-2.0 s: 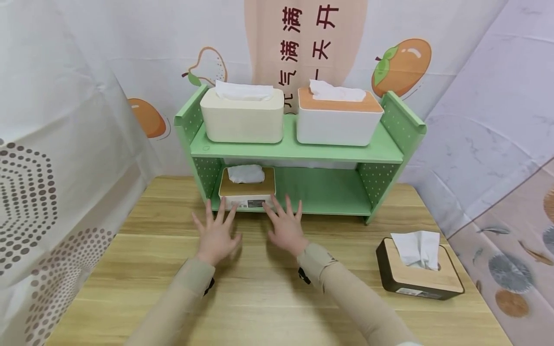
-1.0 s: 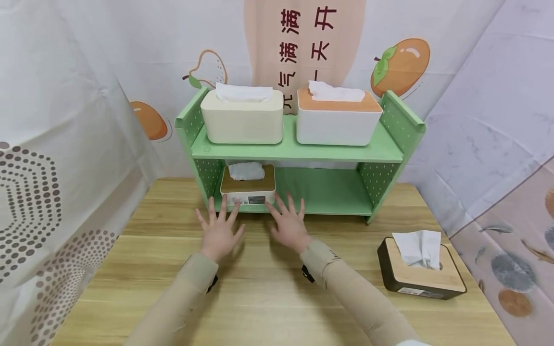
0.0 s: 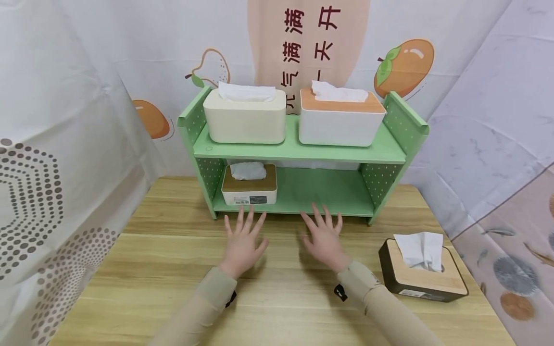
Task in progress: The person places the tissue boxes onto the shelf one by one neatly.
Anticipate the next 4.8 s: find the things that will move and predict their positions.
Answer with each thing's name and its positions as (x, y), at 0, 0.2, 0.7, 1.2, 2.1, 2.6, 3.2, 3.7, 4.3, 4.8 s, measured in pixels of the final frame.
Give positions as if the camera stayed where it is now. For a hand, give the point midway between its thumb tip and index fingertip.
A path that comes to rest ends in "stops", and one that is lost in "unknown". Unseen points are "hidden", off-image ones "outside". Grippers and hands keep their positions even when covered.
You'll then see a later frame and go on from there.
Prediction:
black tissue box with wooden lid: (423, 271) (423, 271) (423, 271) (423, 271) (423, 271) (417, 271) (410, 270) (387, 264) (369, 258) (370, 257)
left hand: (264, 227) (275, 229) (301, 234) (327, 240) (368, 250) (377, 256) (376, 260) (375, 264) (360, 260) (357, 260)
right hand: (300, 225) (310, 227) (338, 227) (400, 220) (441, 251) unknown

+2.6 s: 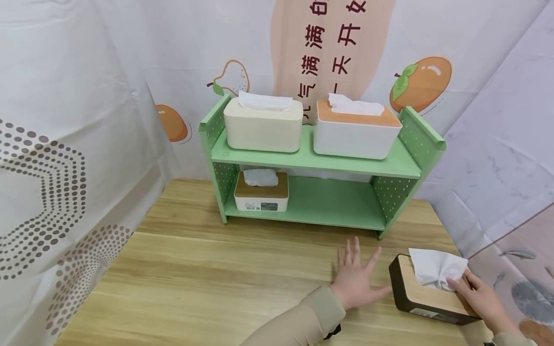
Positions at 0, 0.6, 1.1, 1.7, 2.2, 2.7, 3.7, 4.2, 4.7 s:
black tissue box with wooden lid: (431, 287) (425, 286) (402, 278) (383, 270) (384, 269) (381, 268) (356, 232) (341, 221) (337, 215)
left hand: (389, 269) (388, 273) (387, 277) (371, 273) (368, 272) (363, 275) (334, 240) (319, 228) (315, 220)

